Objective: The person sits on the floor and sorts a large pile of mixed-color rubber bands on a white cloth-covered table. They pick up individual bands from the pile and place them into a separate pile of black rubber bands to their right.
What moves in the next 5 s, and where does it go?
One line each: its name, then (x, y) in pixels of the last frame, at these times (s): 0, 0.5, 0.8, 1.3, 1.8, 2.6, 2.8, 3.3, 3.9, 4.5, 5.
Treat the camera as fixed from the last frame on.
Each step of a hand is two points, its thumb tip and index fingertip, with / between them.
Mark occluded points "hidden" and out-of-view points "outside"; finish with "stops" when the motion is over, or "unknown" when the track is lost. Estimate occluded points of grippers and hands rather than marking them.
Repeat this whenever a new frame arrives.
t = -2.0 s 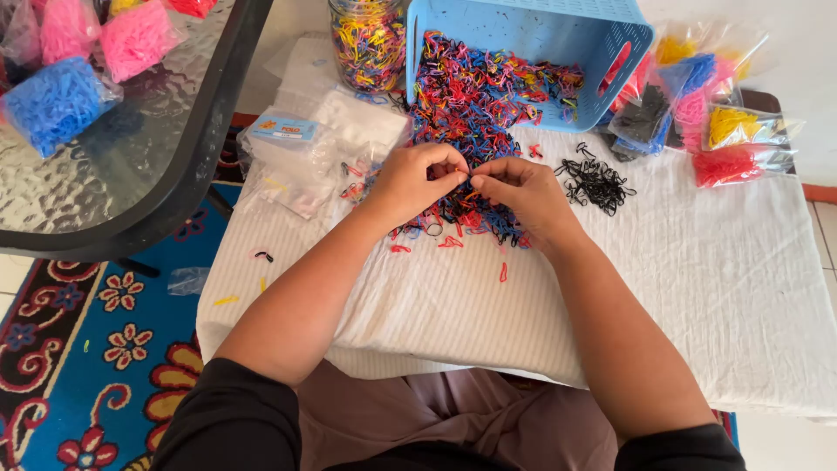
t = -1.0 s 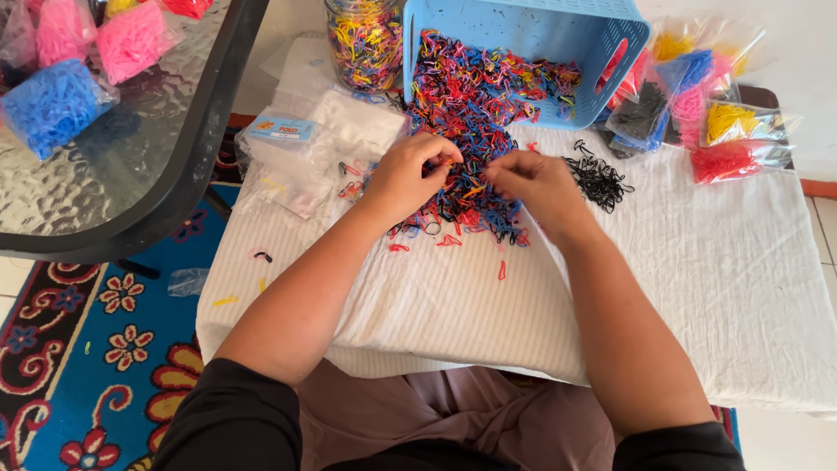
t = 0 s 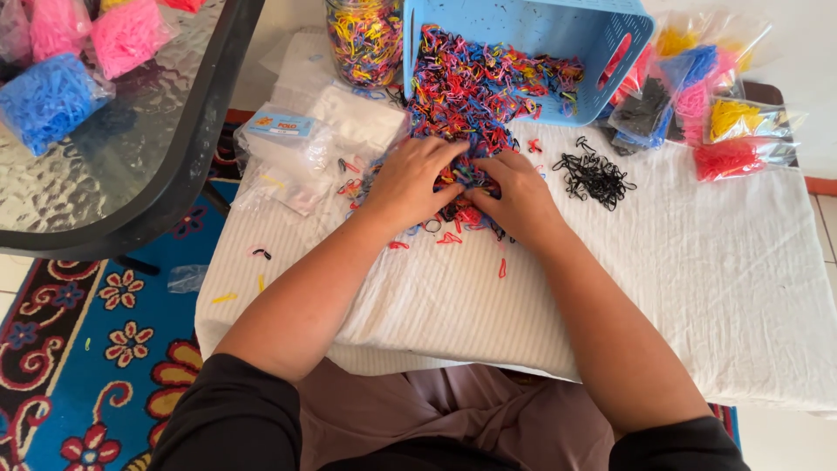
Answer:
black rubber band: hidden hidden (453, 150) (463, 165) (489, 155) (551, 144) (580, 144) (578, 156) hidden hidden hidden
left hand: (459, 186)/(466, 147) (452, 150)/(464, 138) (449, 154)/(462, 138) (463, 165)/(472, 152) (448, 154)/(471, 138) (465, 165)/(467, 164) (460, 159)/(470, 153) (460, 169)/(465, 161) (473, 194)/(472, 191) (465, 183)/(468, 181) (461, 166)/(466, 161)
right hand: (470, 192)/(475, 161) (489, 159)/(488, 149) (492, 161)/(485, 155) (467, 172)/(471, 161) (496, 156)/(493, 153) (557, 151)/(561, 147) (585, 149)/(588, 152) (587, 164)/(587, 157) (589, 156)/(591, 149) (502, 208)/(501, 189) (493, 170)/(491, 157)

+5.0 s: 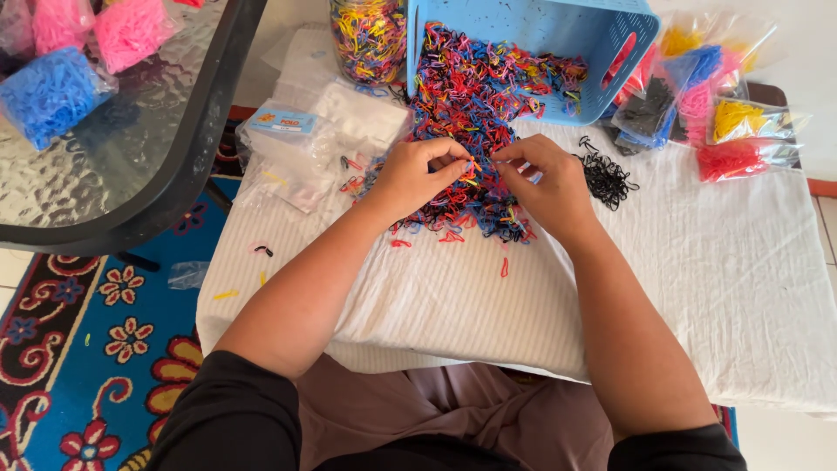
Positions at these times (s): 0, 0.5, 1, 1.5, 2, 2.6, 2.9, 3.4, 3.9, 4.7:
black rubber band: hidden hidden (483, 164) (493, 157) (476, 164) (579, 155) hidden hidden hidden hidden
left hand: (464, 165)/(470, 160) (469, 166)/(475, 159) (481, 177)/(480, 159) (467, 161)/(469, 162) (470, 166)/(471, 167) (474, 174)/(479, 170) (477, 204)/(482, 190) (458, 166)/(466, 161) (450, 145)/(455, 137) (482, 186)/(477, 146)
right hand: (497, 169)/(495, 156) (486, 172)/(487, 164) (485, 170)/(491, 163) (495, 164)/(498, 158) (483, 169)/(485, 164) (579, 158)/(585, 153) (532, 175)/(531, 162) (509, 187)/(509, 175) (449, 213)/(445, 194) (522, 161)/(513, 152)

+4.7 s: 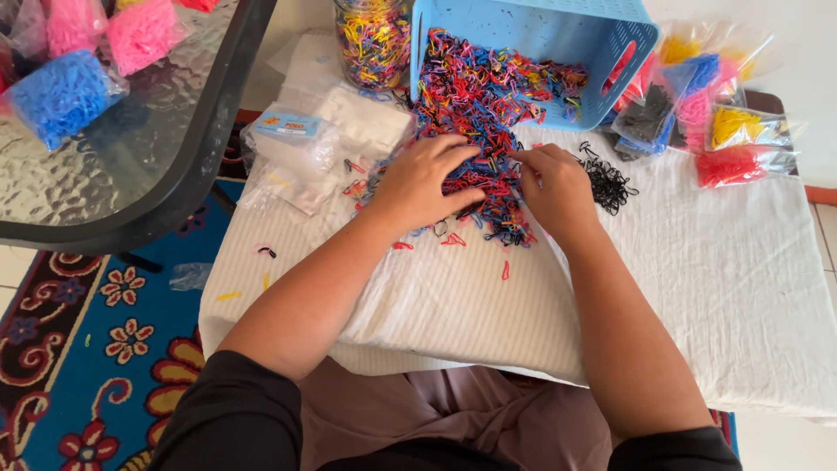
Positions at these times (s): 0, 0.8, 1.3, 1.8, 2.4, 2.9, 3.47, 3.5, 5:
left hand: (483, 190)/(478, 150) (455, 171)/(465, 147) (459, 175)/(471, 156) (472, 181)/(483, 134) (472, 182)/(487, 119) (471, 201)/(498, 122) (478, 192)/(503, 112) (478, 194)/(504, 114) (472, 187)/(470, 166)
right hand: (522, 166)/(513, 157) (498, 176)/(495, 170) (482, 176)/(483, 154) (491, 168)/(487, 158) (481, 177)/(481, 168) (474, 176)/(469, 174) (471, 176)/(477, 161) (468, 179)/(475, 161) (581, 153)/(588, 150)

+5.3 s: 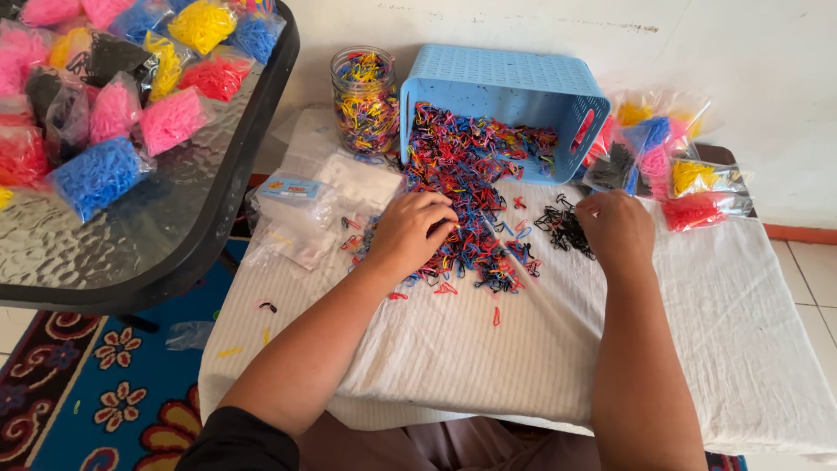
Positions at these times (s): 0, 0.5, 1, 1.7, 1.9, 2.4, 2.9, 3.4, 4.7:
right hand: (581, 212)/(584, 209) (560, 226)/(561, 221) (563, 214)/(566, 209) (481, 240)/(479, 233) (487, 235)/(483, 226) (487, 231)/(476, 219) (483, 225)/(476, 215) (473, 225)/(469, 220) (482, 222)/(484, 218)

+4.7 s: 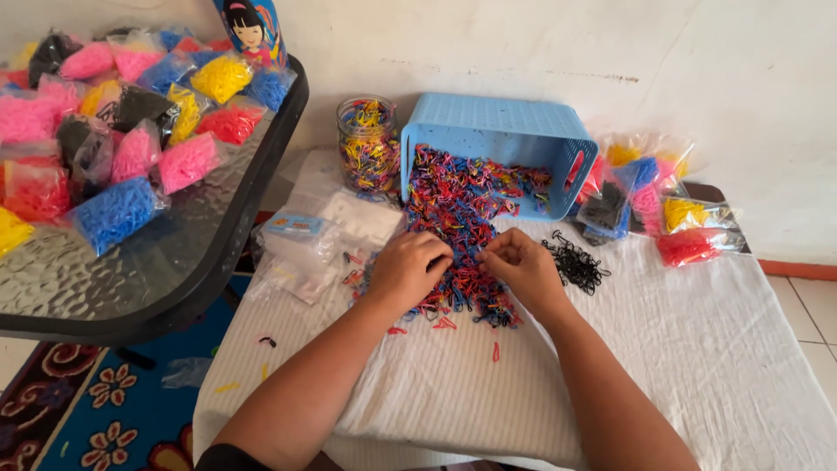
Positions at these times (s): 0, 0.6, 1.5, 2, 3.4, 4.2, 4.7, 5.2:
left hand: (447, 255)/(451, 257) (435, 245)/(453, 231) (442, 252)/(448, 248) (445, 252)/(449, 250) (444, 302)/(454, 298) (457, 265)/(456, 260) (458, 267)/(464, 253) (458, 270)/(464, 257)
right hand: (480, 257)/(482, 253) (475, 263)/(469, 253) (485, 259)/(484, 253) (459, 287)/(459, 278) (495, 254)/(486, 245) (468, 274)/(466, 260) stops

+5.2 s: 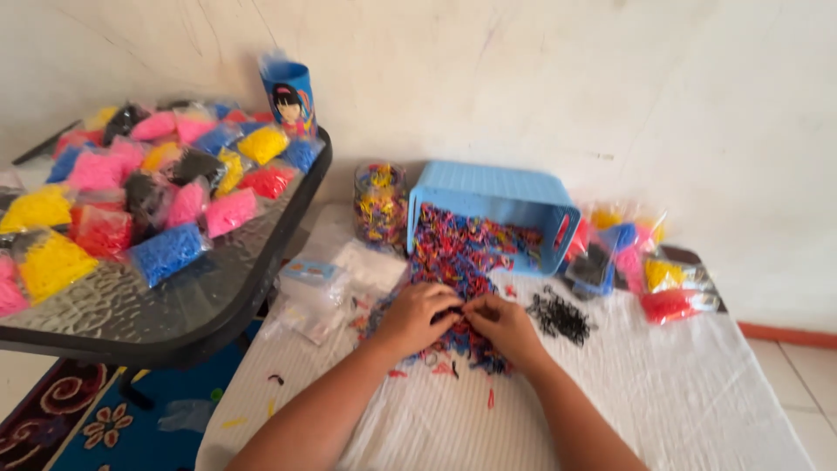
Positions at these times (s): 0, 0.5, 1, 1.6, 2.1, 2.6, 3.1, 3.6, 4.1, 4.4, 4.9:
left hand: (457, 317)/(463, 305) (454, 312)/(455, 302) (458, 305)/(457, 301) (456, 292)/(458, 295) (455, 288)/(457, 287) (462, 292)/(463, 288) (461, 304)/(467, 299) (467, 308)/(473, 291) (460, 294)/(464, 289) stops
right hand: (466, 317)/(463, 308) (485, 307)/(480, 299) (474, 316)/(473, 308) (478, 313)/(474, 305) (457, 325)/(456, 316) (469, 311)/(476, 302) (493, 303)/(482, 294) (481, 305)/(478, 294) (483, 301)/(482, 296) (483, 305)/(480, 297) (469, 308)/(471, 302)

